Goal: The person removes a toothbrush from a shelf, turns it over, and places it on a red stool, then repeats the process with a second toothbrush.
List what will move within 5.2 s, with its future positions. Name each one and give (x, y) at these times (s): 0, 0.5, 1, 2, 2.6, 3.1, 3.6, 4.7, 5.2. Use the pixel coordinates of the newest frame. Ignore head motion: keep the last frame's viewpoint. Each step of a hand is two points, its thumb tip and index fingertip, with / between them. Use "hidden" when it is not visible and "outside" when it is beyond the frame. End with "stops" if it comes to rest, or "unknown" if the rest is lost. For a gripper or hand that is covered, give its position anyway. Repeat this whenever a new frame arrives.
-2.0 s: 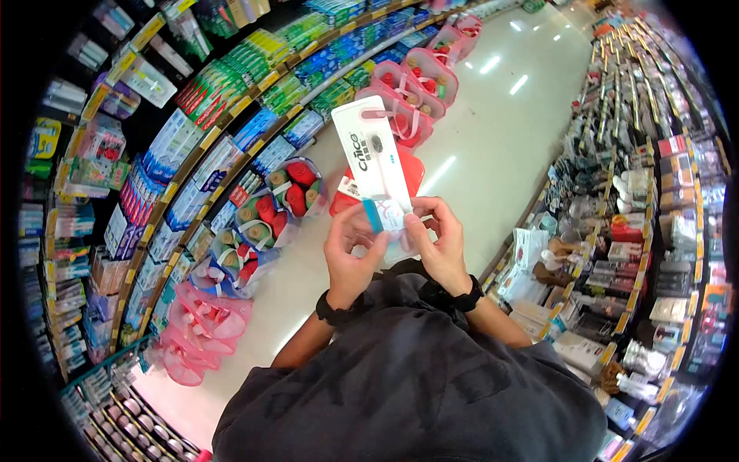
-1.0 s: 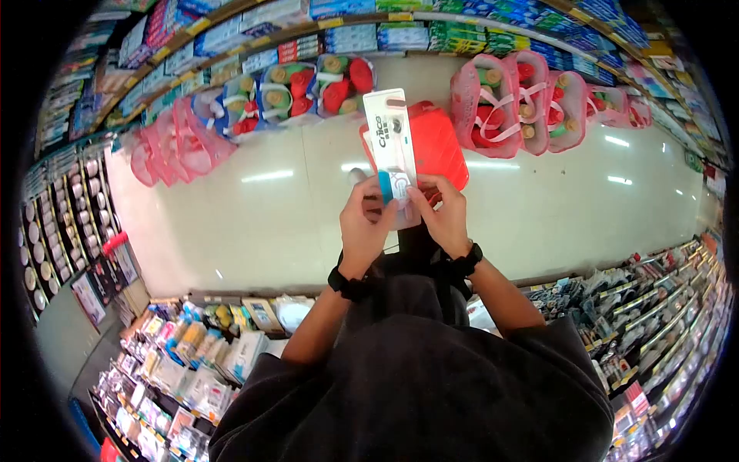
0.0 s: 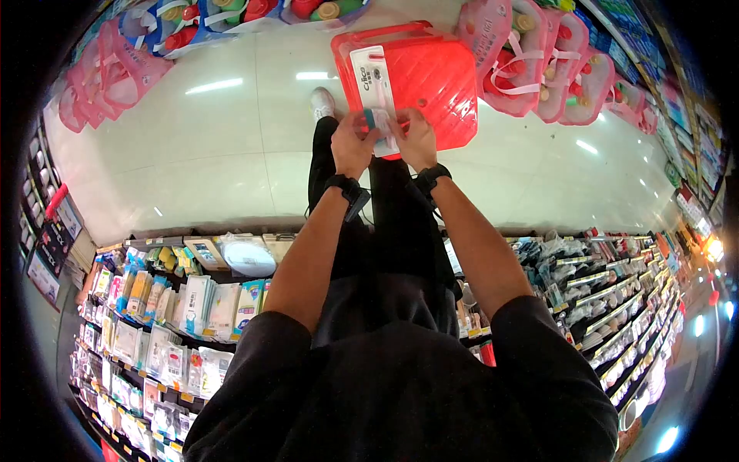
left hand: (380, 130)/(364, 115) (378, 129)/(365, 114) (359, 148)/(349, 134) (251, 423)/(245, 417) (192, 445)/(169, 431) (136, 433)/(111, 407) (81, 404)/(63, 370) unknown
right hand: (389, 121)/(397, 115) (390, 120)/(398, 114) (414, 160)/(423, 153) (270, 416)/(267, 408) (192, 426)/(172, 428) (126, 423)/(103, 408) unknown

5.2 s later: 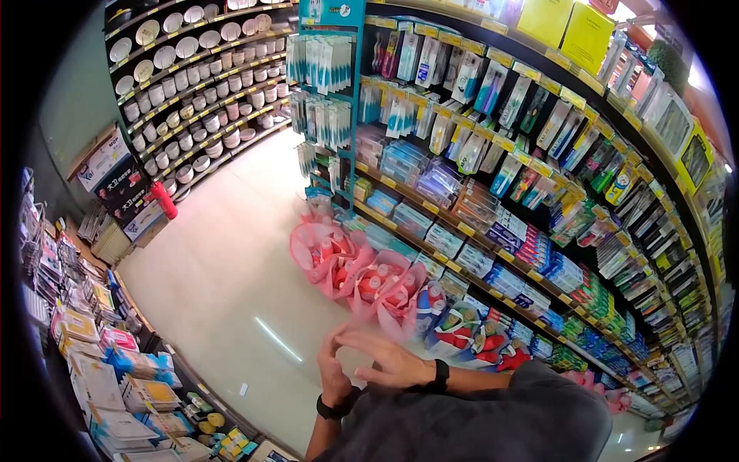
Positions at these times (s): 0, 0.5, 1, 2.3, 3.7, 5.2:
left hand: (333, 357)/(345, 324) (327, 342)/(342, 315) (375, 236)/(370, 237) (355, 164)/(363, 176) (386, 119)/(392, 116) (446, 55)/(454, 66)
right hand: (356, 372)/(342, 338) (355, 359)/(340, 327) (386, 248)/(378, 227) (360, 176)/(361, 165) (390, 145)/(405, 132) (461, 66)/(452, 75)

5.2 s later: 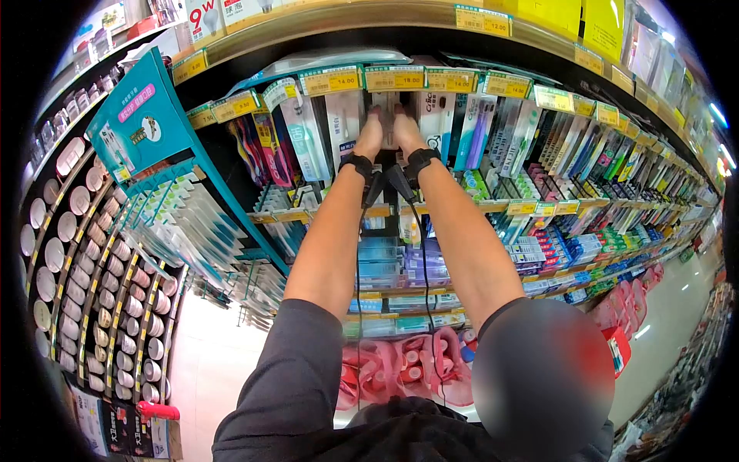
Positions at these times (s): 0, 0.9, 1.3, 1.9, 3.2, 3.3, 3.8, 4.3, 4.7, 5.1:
white and teal Cnice toothbrush pack: (387, 119) (389, 130) (386, 144) (387, 156) (497, 420) (536, 436) (622, 457) (644, 445) (667, 412) (675, 413)
left hand: (374, 104)/(391, 113) (384, 114)/(396, 120) (375, 130)/(381, 138) (368, 149)/(378, 145) (445, 450)/(470, 417) outside/(502, 432) outside/(592, 458) (624, 458)/(626, 439) (654, 422)/(656, 409) (657, 429)/(671, 411)
right hand: (398, 107)/(387, 125) (392, 115)/(400, 114) (398, 131)/(399, 131) (401, 144)/(398, 147) (501, 441)/(511, 413) (530, 458)/(540, 430) outside outside/(633, 452) (650, 436)/(659, 423) (660, 431)/(669, 423)

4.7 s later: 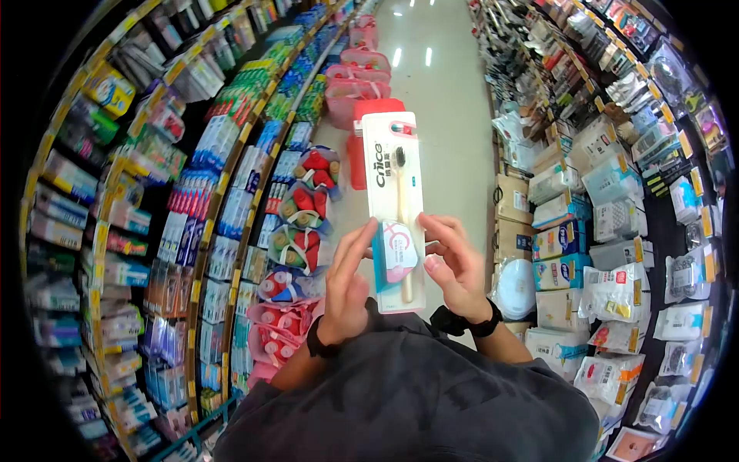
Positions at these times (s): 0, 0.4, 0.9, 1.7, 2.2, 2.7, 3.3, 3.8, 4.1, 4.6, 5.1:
white and teal Cnice toothbrush pack: (395, 210) (467, 143) (516, 95) (500, 54) (481, 31) (449, 11) (417, 17) (391, 35) (385, 57) (377, 101) (374, 120)
left hand: (368, 275)/(370, 221) (459, 194)/(454, 142) (518, 138)/(517, 98) (506, 79)/(502, 56) (487, 52)/(481, 31) (465, 27)/(453, 11) (440, 27)/(421, 16) (417, 41)/(394, 34) (403, 56)/(383, 61) (387, 100)/(381, 110) (382, 117)/(379, 125)
right hand: (426, 261)/(422, 216) (476, 186)/(484, 151) (531, 129)/(531, 108) (509, 73)/(507, 56) (496, 46)/(486, 32) (471, 22)/(455, 10) (441, 21)/(420, 15) (409, 35)/(397, 32) (399, 57)/(390, 56) (386, 93)/(383, 96) (383, 116)/(379, 115)

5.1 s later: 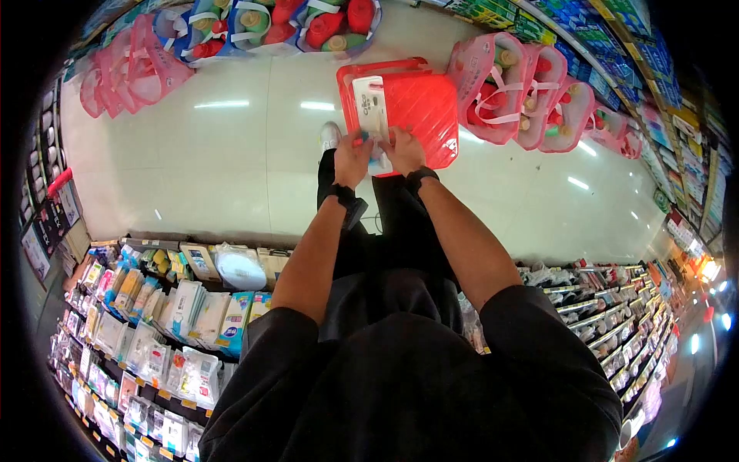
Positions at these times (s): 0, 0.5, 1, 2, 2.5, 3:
white and teal Cnice toothbrush pack: (373, 124) (371, 122) (370, 122) (417, 127) (404, 116) (398, 115)
left hand: (372, 142)/(362, 131) (371, 140)/(359, 130) (371, 141)/(358, 130) (423, 150)/(408, 136) (418, 128)/(397, 125) (423, 129)/(406, 124)
right hand: (379, 142)/(388, 132) (379, 138)/(386, 130) (377, 137)/(386, 129) (421, 144)/(428, 140) (412, 127)/(414, 125) (408, 128)/(416, 126)

